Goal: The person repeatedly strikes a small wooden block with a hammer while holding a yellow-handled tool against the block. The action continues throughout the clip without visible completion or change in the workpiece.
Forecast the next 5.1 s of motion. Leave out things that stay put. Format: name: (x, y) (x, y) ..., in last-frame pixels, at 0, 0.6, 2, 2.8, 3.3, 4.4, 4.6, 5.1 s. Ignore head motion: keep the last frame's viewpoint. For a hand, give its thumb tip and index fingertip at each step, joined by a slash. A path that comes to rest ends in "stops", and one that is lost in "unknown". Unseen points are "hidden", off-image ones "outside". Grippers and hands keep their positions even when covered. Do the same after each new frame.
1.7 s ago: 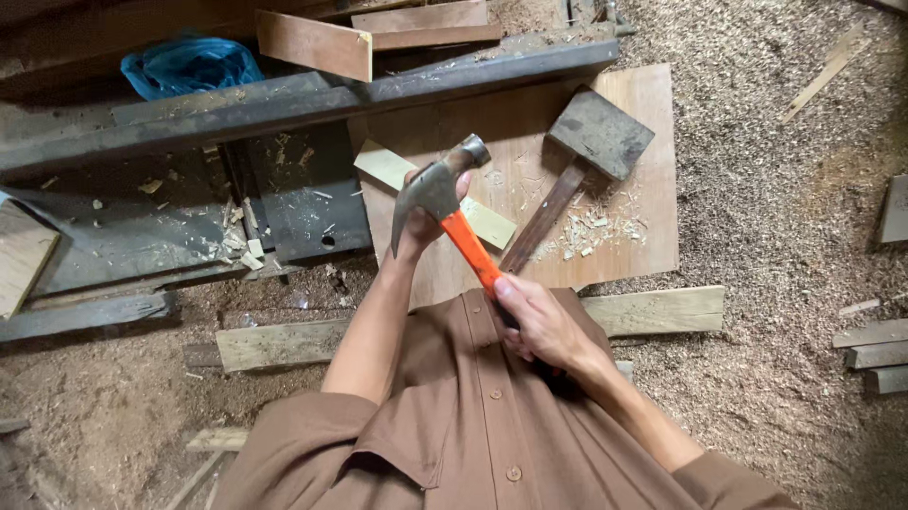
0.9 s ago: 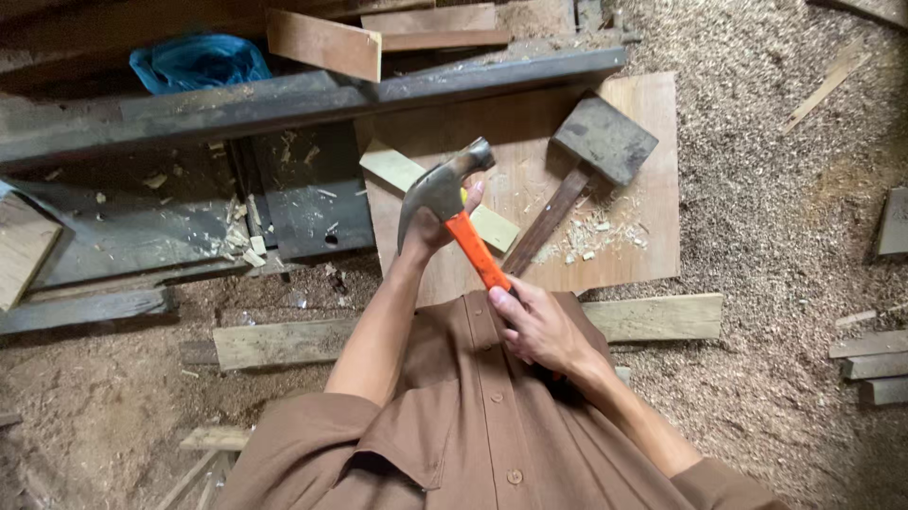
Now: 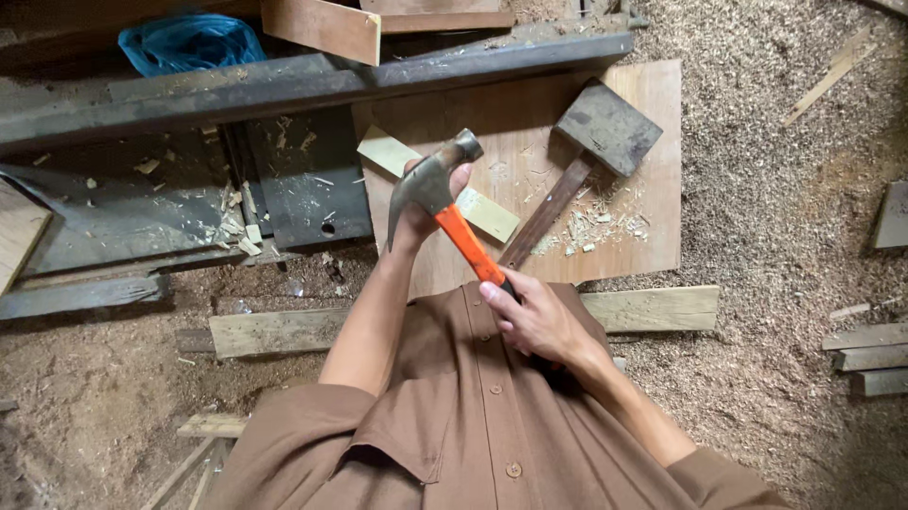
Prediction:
claw hammer with orange and black handle: (461, 234) (455, 233) (467, 231) (461, 232) (471, 230) (476, 210) (484, 208) (473, 223)
yellow-handled chisel: (453, 184) (448, 182) hidden (450, 180) hidden (434, 178) (435, 171) (444, 171)
right hand: (483, 287)/(472, 273) (481, 281)/(488, 300) (482, 291)/(473, 268) (481, 292)/(471, 281) (488, 287)/(480, 278) (489, 273)/(486, 262) (490, 283)/(495, 279) (491, 294)/(495, 288)

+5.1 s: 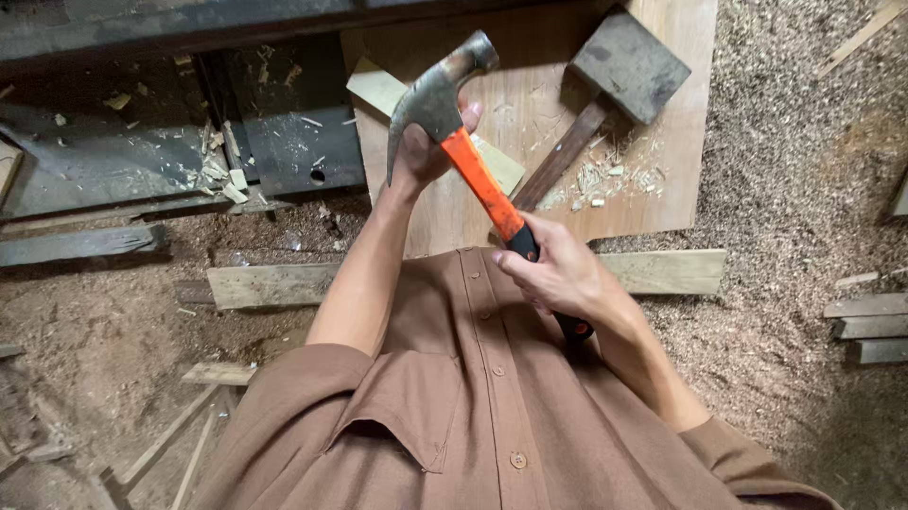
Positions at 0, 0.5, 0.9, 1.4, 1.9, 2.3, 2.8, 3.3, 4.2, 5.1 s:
claw hammer with orange and black handle: (478, 176) (471, 182) (477, 182) (473, 186) (485, 188) (474, 185) (484, 191) (502, 189) (484, 177) (487, 184)
yellow-handled chisel: (446, 117) (455, 119) (467, 129) (471, 126) (476, 122) (468, 126) (490, 142) hidden hidden hidden
left hand: (475, 113)/(465, 118) (478, 117)/(464, 124) (494, 122)/(476, 134) (468, 109)/(466, 100) (493, 115)/(486, 99) (497, 124)/(481, 128) (502, 122)/(488, 122) (482, 122)/(481, 129) (493, 112)/(476, 118) (490, 120)/(483, 117)
right hand: (495, 255)/(499, 249) (486, 259)/(485, 239) (492, 259)/(488, 235) (490, 264)/(491, 250) (493, 265)/(498, 255) (495, 263)/(491, 230) (491, 265)/(492, 250) (497, 265)/(511, 268) (495, 257)/(495, 247) (492, 266)/(505, 258)

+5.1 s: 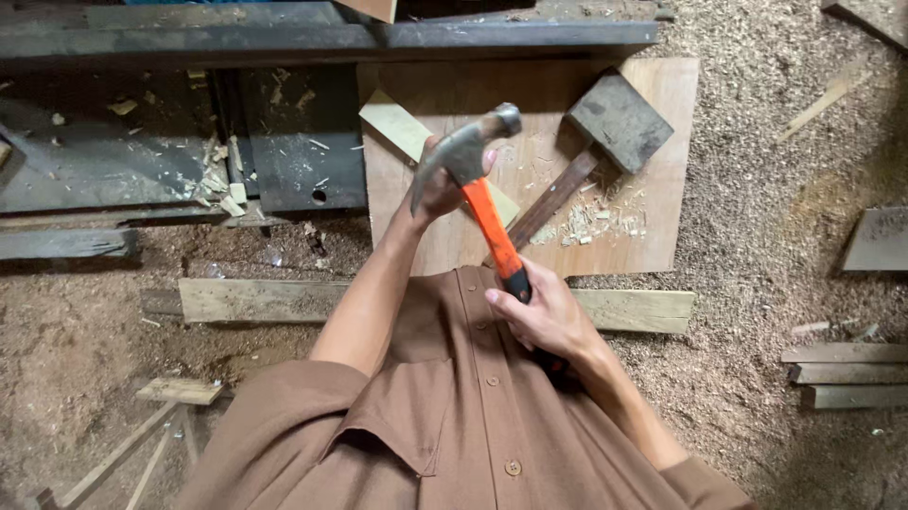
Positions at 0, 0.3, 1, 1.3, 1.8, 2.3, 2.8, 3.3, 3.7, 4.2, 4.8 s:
claw hammer with orange and black handle: (487, 215) (479, 213) (487, 215) (492, 219) (487, 211) (491, 218) (482, 214) (494, 211) (472, 223) (456, 227) (471, 218)
yellow-handled chisel: hidden (473, 156) hidden hidden hidden hidden (477, 160) (470, 161) (465, 161) (450, 166) (435, 162)
left hand: (490, 156)/(483, 153) (492, 154)/(482, 151) (493, 155)/(482, 162) (496, 157)/(489, 159) (495, 154)/(482, 158) (488, 150)/(488, 157) (490, 159)/(487, 136) (489, 156)/(489, 153) (489, 155)/(483, 139) (483, 156)/(463, 169) (470, 152)/(459, 163)
right hand: (488, 293)/(499, 286) (487, 294)/(490, 278) (489, 292)/(490, 275) (488, 289)/(491, 282) (486, 284)/(493, 280) (483, 291)/(491, 281) (486, 289)/(489, 278) (492, 283)/(500, 277) (483, 290)/(490, 251) (485, 298)/(484, 262) (501, 276)/(496, 269)

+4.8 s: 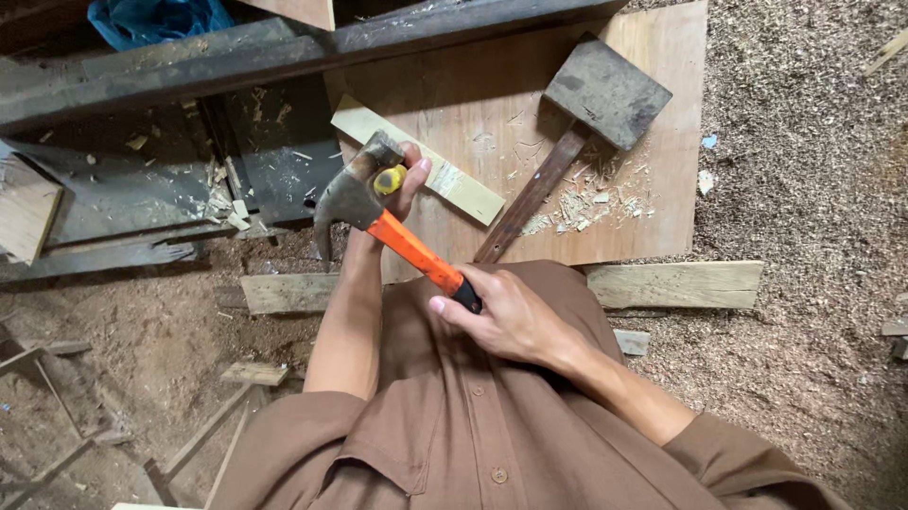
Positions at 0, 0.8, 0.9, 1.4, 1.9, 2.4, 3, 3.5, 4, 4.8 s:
claw hammer with orange and black handle: (404, 244) (433, 239) (431, 235) (435, 232) (433, 243) (439, 235) (435, 224) (440, 231) (442, 235) (436, 242)
yellow-handled chisel: (389, 180) hidden hidden hidden hidden (409, 156) hidden hidden hidden hidden
left hand: (424, 164)/(415, 176) (451, 165)/(447, 170) (452, 163)/(450, 152) (444, 161)/(438, 167) (448, 163)/(445, 159) (448, 164)/(438, 167) (449, 174)/(445, 176) (445, 170)/(438, 172) (441, 178)/(440, 175) (443, 174)/(443, 160)
right hand: (434, 303)/(441, 290) (452, 287)/(454, 307) (452, 284)/(457, 308) (452, 288)/(452, 274) (441, 308)/(449, 274) (441, 304)/(450, 283) (448, 296)/(453, 278) (446, 302)/(452, 275) (437, 309)/(450, 288) (439, 316)/(445, 290)

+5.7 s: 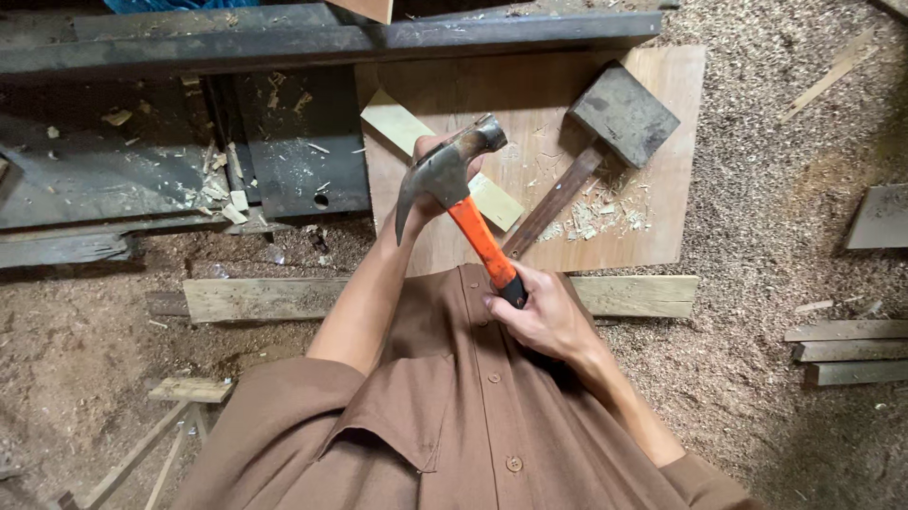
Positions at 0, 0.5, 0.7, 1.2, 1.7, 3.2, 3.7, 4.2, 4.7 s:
claw hammer with orange and black handle: (474, 227) (484, 214) (489, 210) (472, 227) (472, 224) (514, 275) (530, 274) (516, 264) (516, 264)
left hand: (479, 156)/(470, 155) (479, 156)/(473, 161) (474, 162)/(476, 159) (485, 154)/(477, 146) (482, 162)/(476, 159) (493, 159)/(473, 173) (484, 170)/(481, 162) (491, 155)/(466, 172) (489, 157)/(473, 173)
right hand: (482, 295)/(487, 278) (489, 289)/(499, 290) (493, 288)/(501, 288) (481, 294)/(481, 260) (495, 298)/(490, 261) (516, 355)/(533, 335) (523, 344)/(534, 325) (516, 340)/(525, 324) (522, 336)/(527, 319)

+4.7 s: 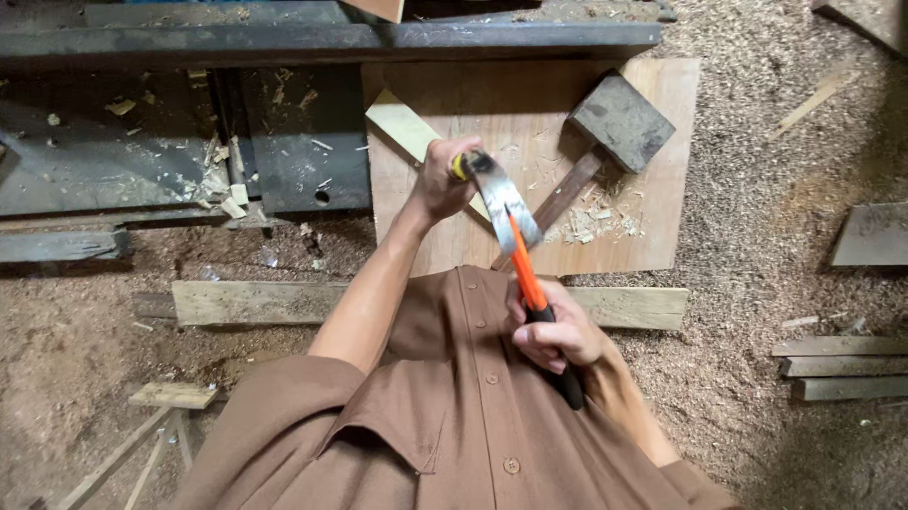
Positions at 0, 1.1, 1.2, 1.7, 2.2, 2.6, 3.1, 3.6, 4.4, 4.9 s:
claw hammer with orange and black handle: (522, 265) (529, 268) (525, 266) (512, 287) (539, 280) (532, 269) (519, 259) (516, 272) (522, 273) (534, 270)
right hand: (527, 336)/(531, 321) (527, 336)/(530, 326) (528, 336)/(529, 325) (513, 347)/(515, 339) (527, 343)/(532, 333) (524, 333)/(526, 323) (518, 324)/(529, 316) (517, 332)/(529, 320) (517, 332)/(534, 326) (517, 333)/(535, 327)

